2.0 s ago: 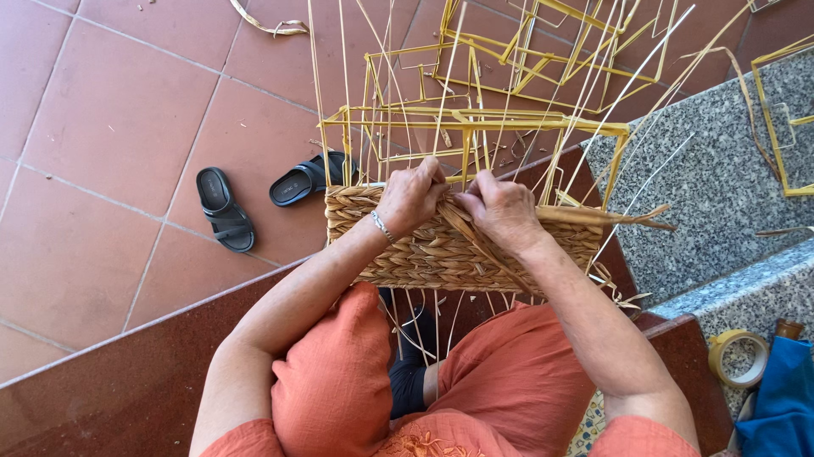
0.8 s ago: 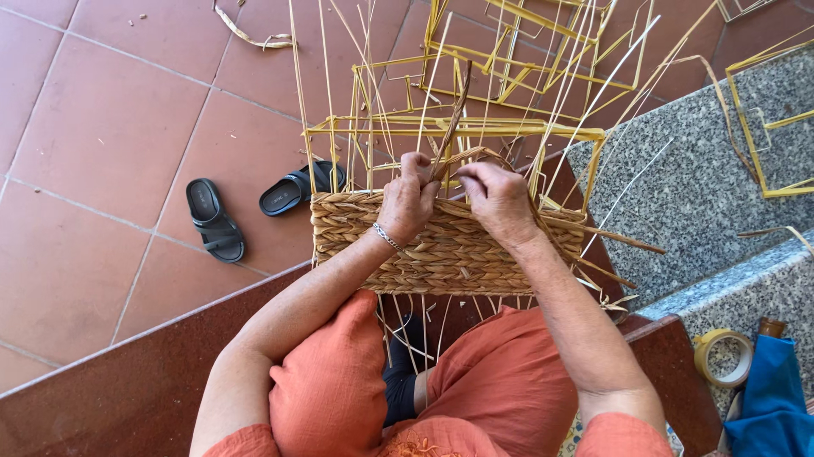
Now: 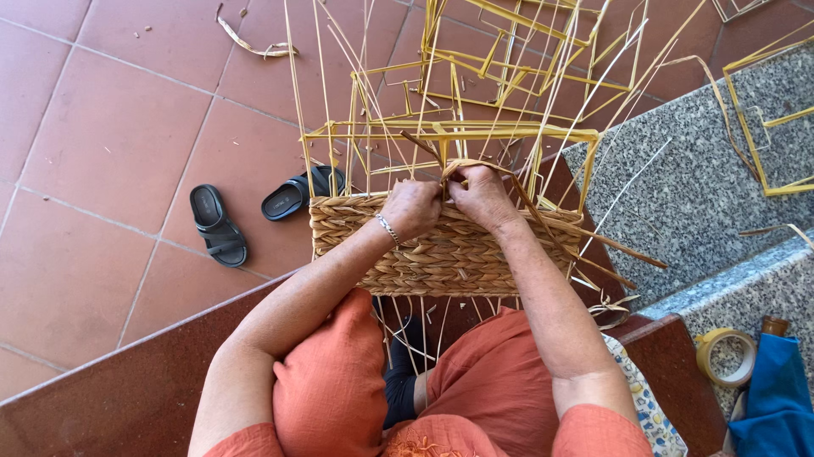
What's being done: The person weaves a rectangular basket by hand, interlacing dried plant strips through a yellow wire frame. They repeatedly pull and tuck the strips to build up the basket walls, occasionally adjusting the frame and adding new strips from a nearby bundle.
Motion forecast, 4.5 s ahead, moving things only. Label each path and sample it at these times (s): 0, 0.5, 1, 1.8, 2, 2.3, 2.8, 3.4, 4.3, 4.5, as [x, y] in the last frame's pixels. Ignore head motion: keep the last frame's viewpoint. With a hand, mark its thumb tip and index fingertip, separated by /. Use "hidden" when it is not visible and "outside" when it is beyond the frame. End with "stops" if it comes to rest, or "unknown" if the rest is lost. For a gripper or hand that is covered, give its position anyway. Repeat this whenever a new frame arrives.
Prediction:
left hand: [432, 200]/[432, 204] [449, 164]/[443, 158] [431, 194]/[438, 184] [441, 185]/[428, 193] [441, 188]/[430, 195] [443, 181]/[429, 188] [443, 176]/[437, 175] [454, 208]/[462, 189] [449, 206]/[448, 197] [460, 186]/[452, 174]
right hand: [447, 181]/[441, 174] [447, 176]/[443, 175] [451, 180]/[450, 167] [492, 181]/[480, 186] [489, 206]/[478, 211] [573, 201]/[569, 218] [597, 237]/[603, 235] [501, 182]/[503, 178] [469, 195]/[491, 195] [486, 207]/[497, 199]

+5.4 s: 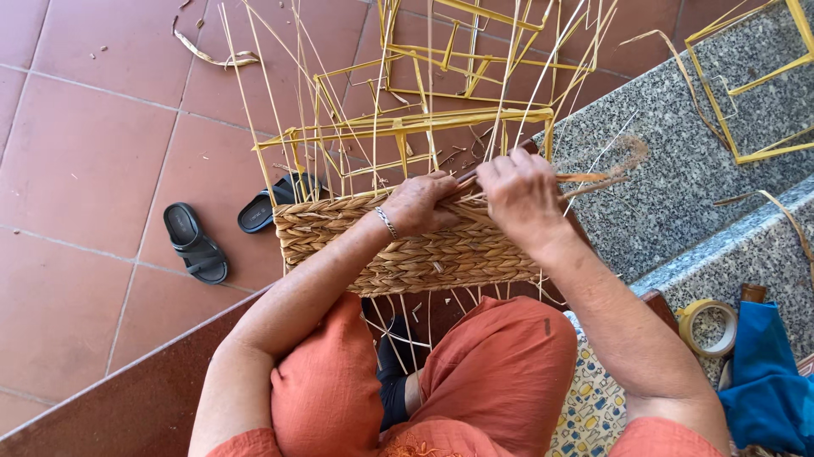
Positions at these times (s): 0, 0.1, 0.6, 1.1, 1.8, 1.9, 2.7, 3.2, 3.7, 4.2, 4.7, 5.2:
woven basket on yellow wire frame: [410, 228] [409, 230] [407, 225] [378, 208] [362, 197] [360, 204] [363, 204] [351, 195] [360, 192] [383, 213] [395, 224] [401, 226]
small tied bundle of dried strips: hidden hidden hidden outside outside outside outside [776, 377] [763, 368] [803, 378] [745, 356] [745, 356]
long dried plant strip: hidden hidden hidden hidden hidden hidden hidden hidden hidden [730, 340] [618, 267] [600, 214]
left hand: [456, 217]/[448, 200] [465, 208]/[449, 196] [439, 205]/[443, 195] [406, 175]/[399, 156] [339, 167]/[340, 165] [331, 170]/[329, 169] [339, 174]/[336, 175] [366, 161]/[363, 160] [382, 163]/[380, 159] [414, 174]/[412, 167] [431, 194]/[429, 189] [433, 212]/[434, 208]
right hand: [483, 170]/[489, 173] [488, 188]/[488, 185] [458, 184]/[480, 180] [518, 214]/[532, 213] [780, 273]/outside [793, 267]/outside [752, 322]/[772, 304] [678, 378]/[702, 332] [645, 351]/[658, 339] [654, 299]/[655, 298] [529, 213]/[532, 207] [451, 191]/[461, 190]

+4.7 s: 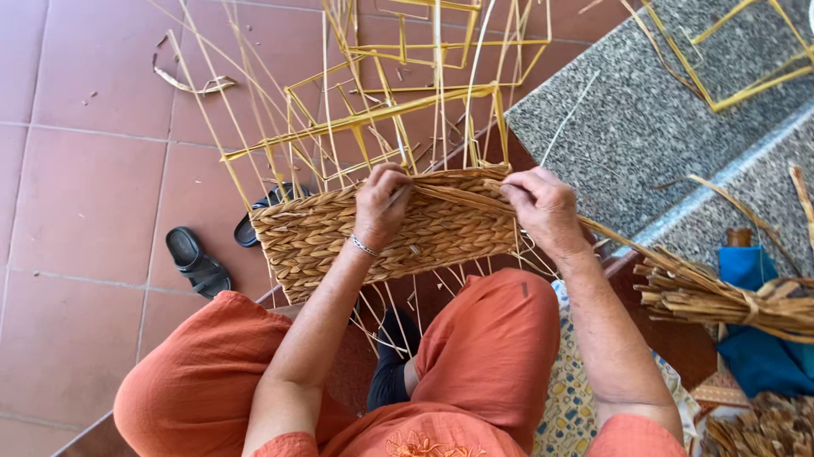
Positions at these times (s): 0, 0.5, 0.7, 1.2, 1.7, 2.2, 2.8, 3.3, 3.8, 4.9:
long dried plant strip: [598, 230] [573, 180] [566, 167] [544, 175] [568, 126] [530, 212] [552, 208] [594, 191] [559, 201] [551, 182]
left hand: [410, 184]/[406, 180] [415, 202]/[414, 198] [417, 185]/[415, 179] [419, 174]/[426, 154] [432, 204]/[436, 179] [431, 180]/[428, 172] [430, 167]/[413, 129] [436, 176]/[447, 161] [456, 153]/[451, 168] [449, 159]/[441, 155]
right hand: [505, 189]/[507, 183] [428, 179]/[437, 176] [427, 180]/[440, 179] [466, 203]/[466, 189] [451, 155]/[453, 152] [456, 174]/[468, 166] [466, 179]/[476, 168] [505, 181]/[513, 174] [513, 164]/[518, 169] [484, 197]/[485, 185]

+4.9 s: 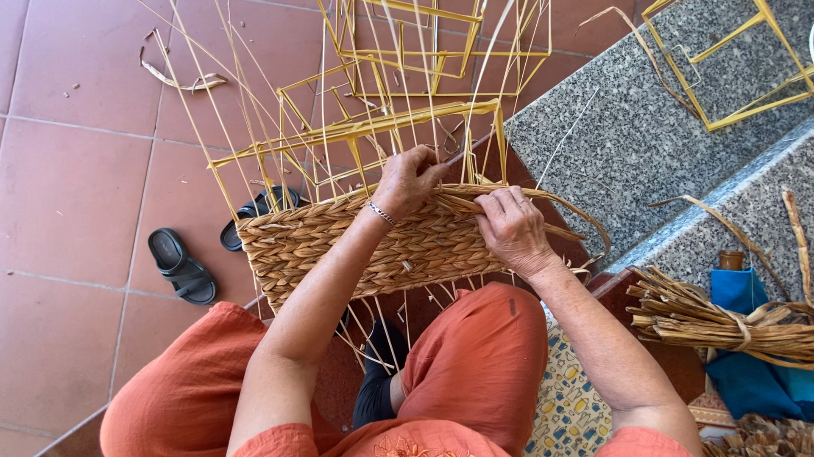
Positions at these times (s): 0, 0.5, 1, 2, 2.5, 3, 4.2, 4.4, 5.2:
woven basket on yellow wire frame: [371, 228] [373, 229] [369, 231] [367, 233] [364, 232] [366, 232] [361, 232] [361, 232] [349, 225]
long dried plant strip: [547, 197] [554, 203] [572, 206] [548, 206] [503, 213] [542, 204] [584, 181] [593, 216] [609, 194]
left hand: [445, 169]/[436, 164] [438, 179]/[434, 172] [452, 177]/[454, 173] [466, 179]/[459, 177] [439, 196]/[443, 190] [446, 176]/[439, 152] [460, 197]/[461, 191] [463, 175]/[454, 168] [468, 191]/[463, 181]
right hand: [478, 210]/[480, 197] [484, 215]/[482, 200] [491, 189]/[501, 185] [495, 180]/[497, 186] [460, 183]/[481, 178] [496, 220]/[500, 201] [481, 180]/[503, 174] [488, 187]/[503, 187] [514, 155]/[514, 157]

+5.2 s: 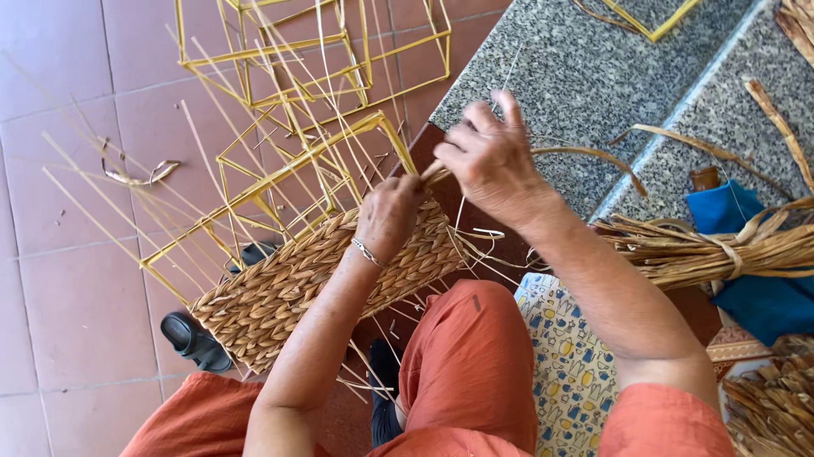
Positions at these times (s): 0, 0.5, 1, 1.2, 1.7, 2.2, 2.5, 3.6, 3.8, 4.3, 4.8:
long dried plant strip: [553, 151] [524, 213] [503, 232] [501, 244] [497, 258] [503, 257] [507, 255] [475, 253] [474, 253] [467, 252] [477, 249]
left hand: [420, 192]/[412, 184] [374, 181]/[369, 184] [360, 180]/[350, 177] [353, 183]/[343, 180] [342, 188]/[319, 182] [352, 186]/[338, 181] [366, 186]/[352, 179] [391, 171]/[381, 167] [409, 177]/[410, 177] [421, 162]/[404, 176] [426, 164]/[411, 180]
right hand: [437, 148]/[439, 150] [416, 185]/[406, 183] [419, 225]/[419, 213] [411, 235]/[411, 227] [404, 251]/[406, 243] [400, 250]/[411, 247] [418, 194]/[417, 191] [426, 164]/[419, 156] [412, 162]/[404, 151] [443, 152]/[432, 150] [459, 98]/[445, 123]

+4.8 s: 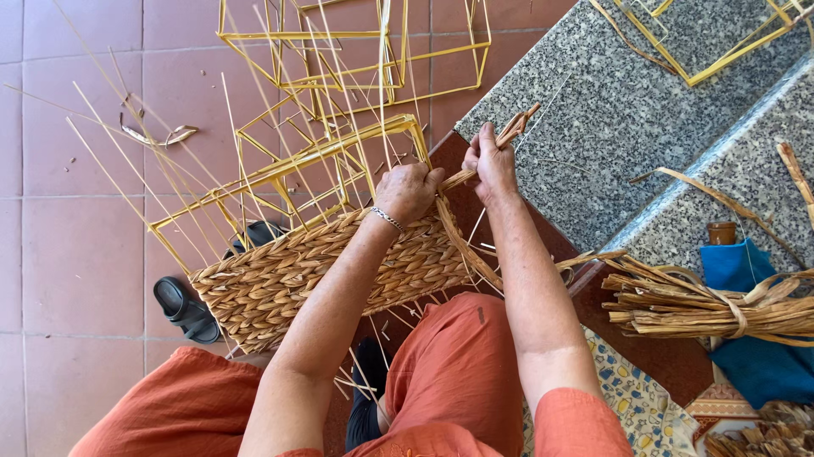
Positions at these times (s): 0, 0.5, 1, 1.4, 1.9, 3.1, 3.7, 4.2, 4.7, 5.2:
woven basket on yellow wire frame: [323, 256] [324, 256] [323, 257] [327, 256] [327, 254] [332, 256] [347, 253] [351, 249] [347, 252] [344, 252]
long dried plant strip: [481, 264] [488, 267] [573, 152] [595, 117] [448, 88] [391, 184] [365, 235] [341, 255] [419, 38] [414, 283]
left hand: [443, 171]/[426, 184] [444, 192]/[440, 173] [418, 183]/[420, 179] [403, 185]/[417, 184] [429, 231]/[436, 202] [374, 232]/[382, 230] [316, 238]/[338, 236] [378, 237]/[390, 233] [450, 166]/[443, 168] [409, 188]/[413, 155]
right hand: [488, 111]/[470, 134] [433, 213]/[455, 170] [463, 214]/[479, 190] [465, 173]/[463, 188] [445, 163]/[453, 151] [440, 167]/[456, 155] [472, 162]/[470, 153] [463, 168]/[457, 164] [463, 173]/[465, 161] [447, 187]/[441, 180]

